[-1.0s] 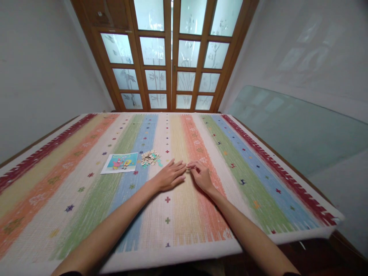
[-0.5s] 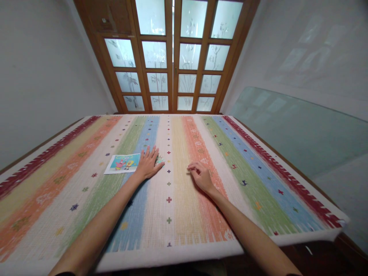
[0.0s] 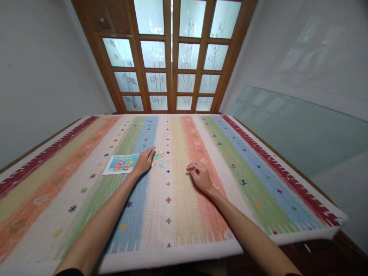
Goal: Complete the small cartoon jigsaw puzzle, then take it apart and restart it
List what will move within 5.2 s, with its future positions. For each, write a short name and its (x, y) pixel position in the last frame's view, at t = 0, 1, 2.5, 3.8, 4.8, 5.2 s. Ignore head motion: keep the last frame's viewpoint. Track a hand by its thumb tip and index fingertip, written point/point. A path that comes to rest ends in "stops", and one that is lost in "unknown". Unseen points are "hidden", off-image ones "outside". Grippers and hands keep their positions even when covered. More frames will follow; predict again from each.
pile of jigsaw pieces: (156, 156) (155, 157) (158, 159) (159, 157) (143, 161) (155, 160)
left hand: (153, 152)/(156, 148) (150, 149)/(152, 145) (160, 165)/(158, 151) (158, 154)/(161, 152) (163, 158)/(164, 155) (161, 160)/(157, 152)

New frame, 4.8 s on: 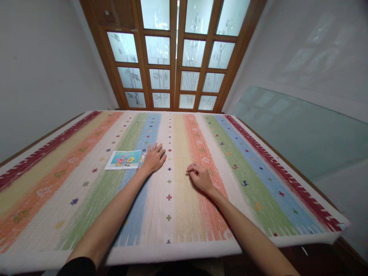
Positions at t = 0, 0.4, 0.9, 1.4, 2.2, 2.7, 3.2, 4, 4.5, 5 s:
pile of jigsaw pieces: (144, 157) (156, 157) (158, 156) (157, 155) (153, 155) stops
left hand: (165, 155)/(166, 152) (162, 157)/(159, 149) (161, 156)/(159, 148) (163, 156)/(168, 152) (170, 188)/(175, 177) (170, 195)/(176, 179) (169, 194)/(176, 178) unknown
right hand: (191, 172)/(187, 175) (190, 172)/(187, 175) (191, 172)/(187, 175) (191, 173)/(187, 175) (187, 186)/(183, 179) (186, 191)/(181, 179) stops

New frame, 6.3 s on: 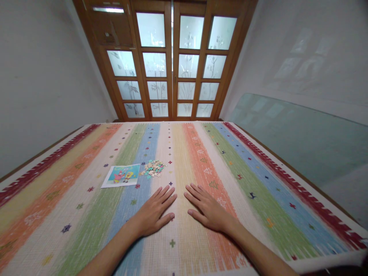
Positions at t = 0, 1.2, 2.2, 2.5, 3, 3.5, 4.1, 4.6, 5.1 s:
pile of jigsaw pieces: (154, 169) (154, 169) (154, 169) (155, 168) (157, 167) (159, 168) (168, 172) (180, 189) (187, 202)
right hand: (190, 212)/(183, 195) (189, 212)/(182, 194) (188, 212)/(182, 194) (188, 212)/(183, 194) (188, 211)/(182, 194) (188, 211)/(183, 194) (189, 210)/(183, 195) (193, 200)/(188, 192) (197, 201)/(194, 200)

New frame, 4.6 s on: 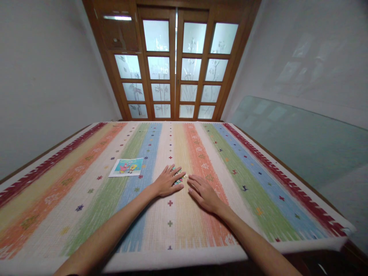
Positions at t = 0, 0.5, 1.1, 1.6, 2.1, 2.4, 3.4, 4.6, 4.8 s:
pile of jigsaw pieces: (178, 181) (185, 192) (186, 194) (178, 197) (174, 199) (175, 200) (178, 201) stops
turquoise jigsaw piece: hidden hidden hidden hidden hidden hidden hidden (179, 192) (170, 178)
left hand: (183, 187)/(185, 174) (189, 204)/(192, 187) (187, 195)/(188, 174) (170, 176)/(165, 185) (164, 200)/(167, 196) (168, 198)/(167, 197) (164, 182)/(166, 183) (178, 193)/(182, 194) (168, 183)/(172, 181)
right hand: (190, 190)/(186, 183) (194, 191)/(190, 190) (196, 184)/(191, 183) (182, 191)/(176, 183) (180, 207)/(171, 192) (181, 207)/(173, 193) (183, 201)/(178, 197) (183, 196)/(181, 196) (183, 196)/(181, 196)

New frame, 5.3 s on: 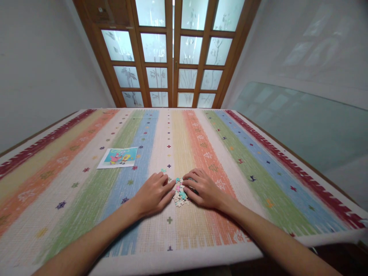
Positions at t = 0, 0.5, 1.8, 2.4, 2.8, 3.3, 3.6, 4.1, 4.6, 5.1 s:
turquoise jigsaw piece: (163, 170) (162, 168) (154, 162) (154, 162) (154, 162) (154, 162) (154, 162) (154, 162) hidden hidden
turquoise jigsaw piece: (167, 169) (167, 168) (157, 164) stops
turquoise jigsaw piece: hidden hidden hidden (169, 194) (160, 175) (154, 171) (151, 167) stops
left hand: (175, 191)/(177, 186) (168, 185)/(168, 173) (172, 191)/(182, 186) (168, 196)/(169, 195) (159, 177)/(158, 182) (157, 172)/(161, 169) (175, 196)/(178, 195) (173, 190)/(173, 196) (156, 169)/(155, 168) (158, 168)/(160, 159)
right hand: (184, 189)/(182, 188) (184, 189)/(182, 189) (189, 186)/(188, 187) (186, 197)/(180, 190) (186, 196)/(182, 190) (186, 191)/(183, 187) (184, 199)/(176, 193) (184, 200)/(178, 195) stops

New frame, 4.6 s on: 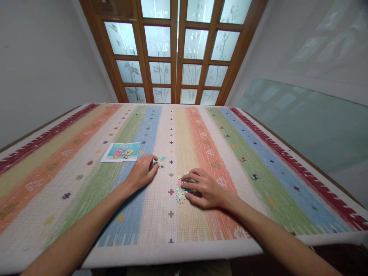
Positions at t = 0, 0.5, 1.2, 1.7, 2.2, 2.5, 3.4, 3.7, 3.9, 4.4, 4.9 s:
pale green jigsaw piece: hidden hidden hidden hidden (179, 197) (163, 171) (152, 166) stops
left hand: (158, 165)/(157, 163) (160, 163)/(162, 154) (156, 161)/(158, 157) (164, 172)/(167, 168) (179, 200)/(181, 201) (164, 173)/(164, 173) (173, 189)/(172, 188) (184, 204)/(181, 204) (181, 198)/(179, 203) (178, 198)/(176, 200) (177, 202)/(173, 204)
right hand: (186, 195)/(181, 190) (186, 196)/(180, 191) (187, 196)/(181, 190) (187, 194)/(181, 189) (188, 194)/(181, 189) (188, 194)/(181, 189) (187, 193)/(181, 188) (188, 193)/(181, 188) (188, 193)/(180, 188) (192, 194)/(180, 194) (187, 200)/(186, 202)

